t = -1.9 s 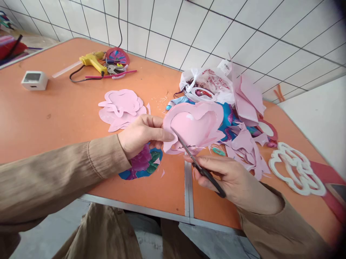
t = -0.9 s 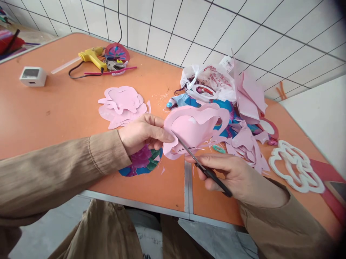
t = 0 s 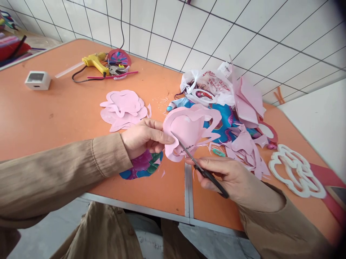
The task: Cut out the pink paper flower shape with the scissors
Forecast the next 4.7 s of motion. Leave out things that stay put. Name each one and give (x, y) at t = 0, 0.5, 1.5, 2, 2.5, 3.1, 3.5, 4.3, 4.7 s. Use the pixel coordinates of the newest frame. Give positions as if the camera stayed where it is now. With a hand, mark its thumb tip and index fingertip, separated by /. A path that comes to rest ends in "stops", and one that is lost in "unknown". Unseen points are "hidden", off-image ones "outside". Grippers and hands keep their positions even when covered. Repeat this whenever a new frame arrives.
pink paper flower cutout: (188, 129) (188, 129) (187, 130) (198, 126) (182, 141) (180, 143) stops
black-handled scissors: (198, 165) (198, 166) (226, 171) (246, 157) (221, 156) (219, 155) (218, 154) stops
left hand: (179, 144)/(174, 142) (179, 144)/(173, 143) (177, 139)/(171, 140) (189, 135)/(168, 129) (186, 142)/(163, 128) (179, 140)/(168, 135) (174, 138)/(166, 133) (177, 141)/(166, 131) (182, 137)/(166, 129)
right hand: (196, 181)/(198, 184) (194, 181)/(203, 184) (230, 198)/(208, 177) (245, 179)/(226, 167) (233, 177)/(214, 171) (233, 177)/(207, 169) (228, 172)/(204, 165) (226, 170)/(204, 161) (227, 170)/(206, 163)

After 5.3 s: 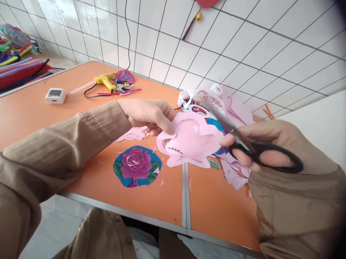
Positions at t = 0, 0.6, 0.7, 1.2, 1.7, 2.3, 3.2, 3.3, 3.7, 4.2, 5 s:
pink paper flower cutout: (189, 139) (194, 102) (193, 100) (196, 98) (185, 110) (188, 113) (189, 116) stops
black-handled scissors: (219, 147) (230, 121) (226, 121) (225, 114) (198, 114) (199, 119) (202, 121) stops
left hand: (181, 142)/(169, 135) (182, 114)/(178, 117) (181, 111)/(178, 115) (186, 112)/(183, 118) (190, 129)/(182, 136) (190, 121)/(183, 129) (182, 115)/(179, 122) (182, 117)/(179, 123) (181, 116)/(179, 122) (183, 124)/(184, 125) (182, 121)/(183, 124)

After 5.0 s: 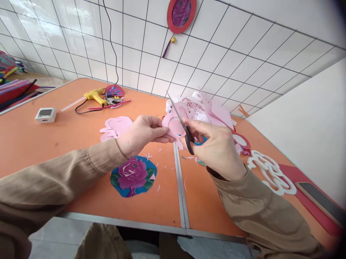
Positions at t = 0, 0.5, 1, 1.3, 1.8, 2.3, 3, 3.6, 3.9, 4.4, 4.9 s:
black-handled scissors: (185, 128) (184, 129) (187, 125) (187, 125) (188, 125) (188, 125) (189, 126) stops
right hand: (184, 137)/(175, 121) (184, 137)/(171, 124) (184, 136)/(175, 120) (185, 136)/(176, 120) (184, 136)/(174, 121) (184, 137)/(175, 121) (183, 137)/(175, 122) (181, 142)/(174, 126) (180, 143)/(175, 127) (179, 141)/(177, 127) (181, 141)/(176, 129)

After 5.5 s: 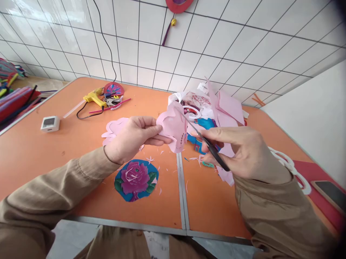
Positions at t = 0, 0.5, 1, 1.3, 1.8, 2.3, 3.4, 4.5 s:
pink paper flower cutout: (173, 127) (168, 114) (175, 115) (170, 111) (173, 114) (172, 113) (170, 112) (179, 122)
black-handled scissors: (204, 140) (199, 144) (194, 148) (191, 148) (192, 149) (192, 150) (186, 147) (192, 153)
left hand: (165, 126)/(165, 132) (164, 118)/(162, 125) (161, 120)/(162, 127) (160, 117)/(160, 123) (160, 120)/(160, 128) (160, 119)/(160, 127) (159, 117)/(160, 123) (165, 124)/(162, 130)

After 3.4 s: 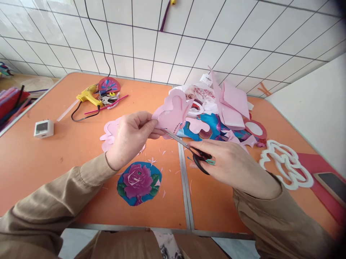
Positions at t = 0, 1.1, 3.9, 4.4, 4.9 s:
pink paper flower cutout: (172, 114) (183, 125) (176, 118) (175, 116) (173, 117)
black-handled scissors: (190, 148) (197, 156) hidden (190, 161) (204, 167)
left hand: (160, 120)/(162, 127) (168, 128)/(165, 135) (163, 123)/(164, 130) (163, 122)/(164, 129) (161, 120)/(161, 127)
right hand: (198, 154)/(191, 154) (201, 165)/(189, 162) unknown

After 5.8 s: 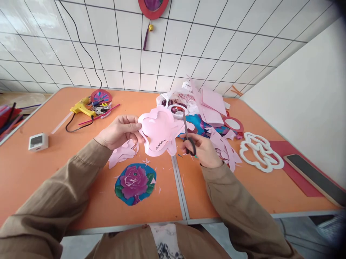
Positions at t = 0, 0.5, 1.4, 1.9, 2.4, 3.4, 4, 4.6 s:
pink paper flower cutout: (159, 132) (159, 139) (159, 148) (161, 156) (167, 159) (167, 160) (168, 122) (162, 112)
black-handled scissors: (187, 137) (180, 145) (173, 157) (168, 158) stops
left hand: (146, 127)/(141, 131) (148, 134)/(141, 138) (147, 141)/(143, 142) (150, 149)/(142, 155) (160, 144)/(149, 153) (163, 146)/(155, 154) (153, 121)/(148, 130) (144, 119)/(144, 127)
right hand: (181, 140)/(181, 137) (177, 146)/(176, 144) (174, 158)/(172, 156) (161, 145)/(157, 138) (165, 140)/(167, 146) (161, 142)/(161, 145) (182, 114)/(186, 94) (157, 137)/(156, 130)

